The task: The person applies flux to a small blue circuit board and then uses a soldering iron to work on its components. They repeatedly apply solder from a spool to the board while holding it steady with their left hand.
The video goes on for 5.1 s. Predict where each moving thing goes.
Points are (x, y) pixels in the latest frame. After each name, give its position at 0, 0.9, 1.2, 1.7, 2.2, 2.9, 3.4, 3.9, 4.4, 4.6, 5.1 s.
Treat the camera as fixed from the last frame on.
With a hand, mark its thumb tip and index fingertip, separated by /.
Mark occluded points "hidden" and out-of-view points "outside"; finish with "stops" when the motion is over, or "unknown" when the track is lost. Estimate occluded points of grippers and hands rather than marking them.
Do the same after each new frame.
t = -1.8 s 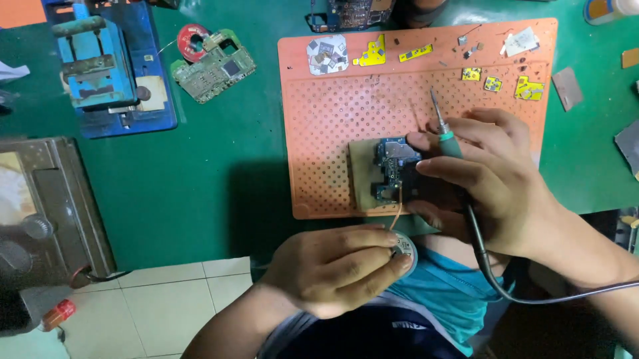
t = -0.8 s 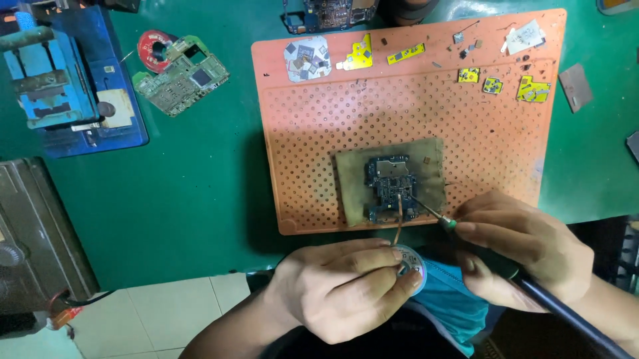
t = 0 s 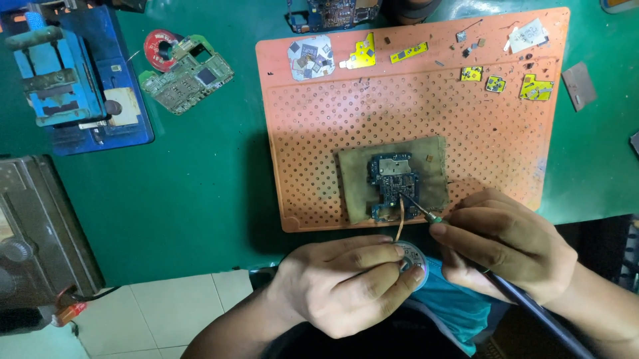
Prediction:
left hand: (411, 281)/(420, 272) (420, 290)/(421, 284) (418, 289)/(422, 282) (417, 290)/(421, 283) (418, 292)/(423, 283) (418, 294)/(423, 283) (419, 294)/(424, 283) (420, 293)/(426, 282) (422, 295)/(428, 285) stops

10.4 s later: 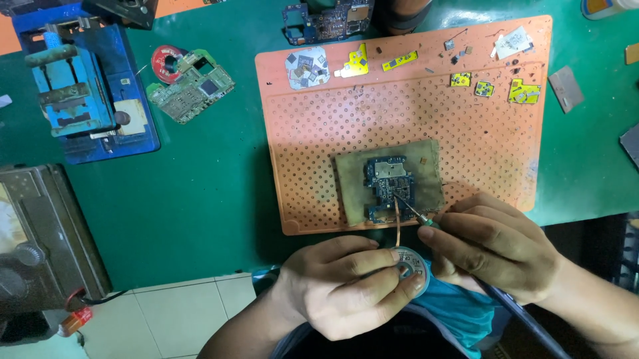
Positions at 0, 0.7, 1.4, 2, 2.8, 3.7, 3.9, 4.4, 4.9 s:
soldering iron with green collar: (468, 270) (469, 270) (440, 190) (442, 209) (479, 272) (461, 271) stops
round spool of copper solder wick: (407, 272) (408, 273) (375, 293) (375, 291) (389, 274) stops
left hand: (418, 290)/(417, 282) (416, 291)/(419, 283) (384, 293)/(380, 307) (386, 287)/(380, 303) (403, 286)/(400, 289) (401, 280)/(401, 278) (401, 280)/(401, 276) (401, 279)/(402, 277) (404, 283)/(402, 284)
right hand: (426, 252)/(423, 232) (429, 253)/(425, 234) (400, 230)/(410, 184) (401, 216)/(422, 199) (455, 269)/(452, 236) (428, 248)/(422, 235) stops

